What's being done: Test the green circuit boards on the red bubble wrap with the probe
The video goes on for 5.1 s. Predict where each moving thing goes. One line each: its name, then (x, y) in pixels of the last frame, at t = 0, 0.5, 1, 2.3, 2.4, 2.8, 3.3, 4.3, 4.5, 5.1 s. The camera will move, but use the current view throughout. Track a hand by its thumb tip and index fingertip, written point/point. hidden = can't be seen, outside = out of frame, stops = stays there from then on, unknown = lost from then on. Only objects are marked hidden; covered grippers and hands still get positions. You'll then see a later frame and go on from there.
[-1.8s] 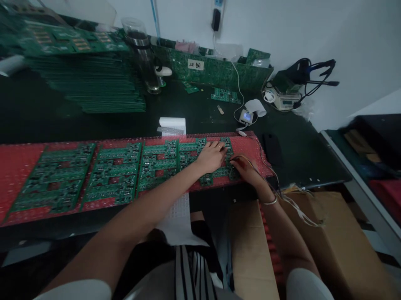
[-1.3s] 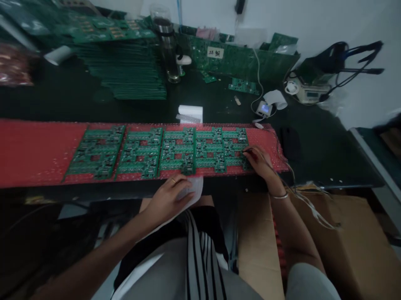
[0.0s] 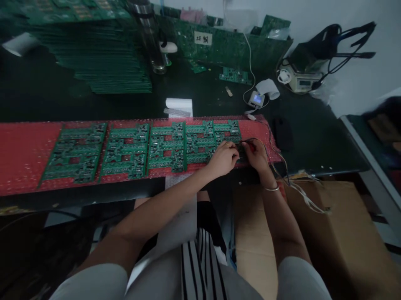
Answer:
wired test probe: (244, 142) (244, 142) (241, 139) (226, 143) stops
left hand: (237, 156)/(239, 159) (238, 156)/(239, 155) (238, 173)/(241, 161) (178, 198)/(180, 186) (177, 197)/(180, 187) (175, 198)/(177, 188) (175, 200)/(175, 188) (173, 198)/(176, 194) (172, 199)/(175, 198) (169, 201)/(174, 201)
right hand: (242, 143)/(241, 144) (243, 143)/(242, 143) (239, 140)/(238, 142) (226, 144)/(226, 149) (226, 144)/(225, 149) (226, 144)/(224, 148) (227, 144)/(224, 147) stops

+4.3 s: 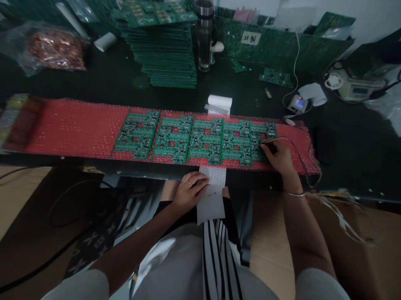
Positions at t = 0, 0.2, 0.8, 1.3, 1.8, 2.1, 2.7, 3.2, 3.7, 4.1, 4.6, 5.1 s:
wired test probe: (262, 142) (262, 143) (262, 142) (262, 141) (266, 138) (264, 138) (263, 133) (245, 116) (243, 117) stops
tiny white sticker: hidden hidden hidden hidden (254, 136) (254, 134) (244, 125) (235, 133) (234, 134) (237, 132) hidden hidden
left hand: (207, 185)/(211, 182) (206, 186)/(210, 186) (204, 187)/(208, 188) (238, 146)/(239, 149) (252, 132)/(254, 136) (252, 131)/(254, 136) (242, 122)/(244, 126) (232, 132)/(234, 135) (231, 132)/(234, 135) (234, 129)/(237, 132) (239, 127)/(239, 130) (241, 137)/(242, 135)
right hand: (262, 146)/(262, 145) (262, 146)/(263, 145) (261, 145)/(261, 145) (261, 144)/(262, 145) (267, 140)/(263, 140) (263, 141)/(258, 139) (262, 134)/(259, 134) (245, 117)/(243, 120) (240, 117)/(240, 121) stops

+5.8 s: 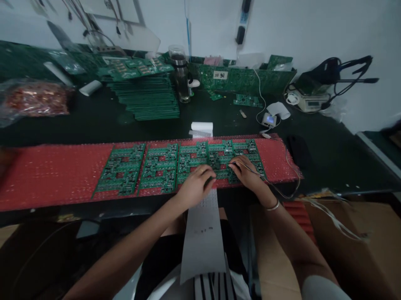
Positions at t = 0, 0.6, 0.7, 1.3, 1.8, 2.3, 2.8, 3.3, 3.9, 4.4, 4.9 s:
left hand: (214, 179)/(217, 178) (207, 209)/(208, 205) (208, 210)/(208, 208) (205, 213)/(208, 210) (205, 212)/(209, 210) (204, 213)/(209, 211) (200, 213)/(209, 213) (207, 193)/(208, 198) (227, 174)/(230, 175) (229, 175)/(231, 177) (230, 183)/(234, 179)

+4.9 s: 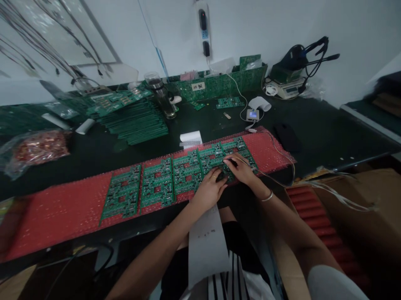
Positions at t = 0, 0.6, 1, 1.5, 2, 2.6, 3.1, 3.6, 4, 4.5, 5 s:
wired test probe: (226, 159) (211, 165) (208, 166) (211, 164) (211, 164) (209, 163) (209, 165) (201, 147) (189, 147) stops
left hand: (225, 183)/(228, 178) (210, 196)/(212, 192) (210, 214)/(210, 206) (211, 213)/(212, 212) (203, 206)/(207, 208) (203, 158)/(207, 161) (203, 158)/(208, 156) (208, 169)/(208, 164) (206, 213)/(203, 206) (209, 219)/(208, 211) (214, 214)/(216, 212)
right hand: (226, 160)/(224, 162) (213, 165)/(208, 168) (212, 166)/(206, 171) (211, 166)/(210, 167) (209, 166)/(209, 167) (209, 166)/(208, 166) (208, 166)/(207, 166) (200, 148)/(204, 152) (187, 150)/(193, 153) stops

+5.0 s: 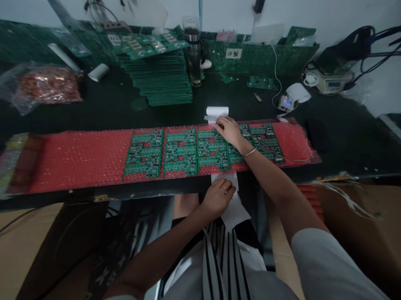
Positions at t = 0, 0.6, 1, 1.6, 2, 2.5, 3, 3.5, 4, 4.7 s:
wired test probe: (216, 122) (216, 123) (214, 123) (215, 123) (220, 148) (217, 152) (217, 151) (217, 150) (217, 149) (211, 146)
left hand: (233, 192)/(235, 191) (220, 161)/(223, 164) (215, 136)/(217, 139) (215, 144)/(218, 141) (213, 146)/(219, 138) (217, 174)/(221, 175) (236, 190)/(236, 189) (224, 174)/(228, 176) (218, 164)/(220, 165) (221, 172)/(224, 170)
right hand: (213, 124)/(217, 128) (213, 124)/(217, 129) (214, 124)/(215, 128) (215, 121)/(217, 126) (219, 150)/(222, 151) (214, 153)/(219, 154) (214, 152)/(219, 153) (215, 152)/(219, 153) (215, 151)/(218, 153) (210, 147)/(209, 150)

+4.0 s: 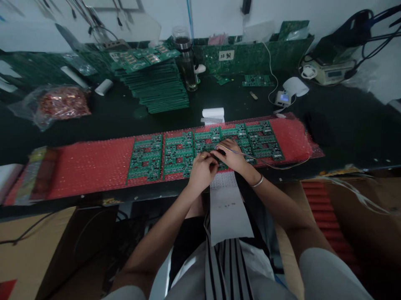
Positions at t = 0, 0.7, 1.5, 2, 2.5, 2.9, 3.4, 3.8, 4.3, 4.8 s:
wired test probe: (213, 150) (206, 147) (202, 149) (203, 148) (204, 149) (203, 149) (203, 151) (205, 147) (205, 144) (184, 129)
left hand: (215, 164)/(217, 165) (218, 172)/(221, 170) (217, 197)/(216, 186) (217, 198)/(217, 183) (213, 195)/(216, 188) (212, 194)/(215, 192) (195, 149)/(198, 151) (197, 143)/(202, 146) (199, 146)/(203, 142) (211, 164)/(206, 150)
right hand: (211, 152)/(214, 153) (204, 148)/(204, 151) (202, 151)/(200, 154) (202, 151)/(201, 153) (202, 151)/(201, 153) (203, 151)/(201, 152) (203, 152)/(201, 153) (204, 149)/(202, 151) (207, 145)/(204, 146) (184, 129)/(183, 131)

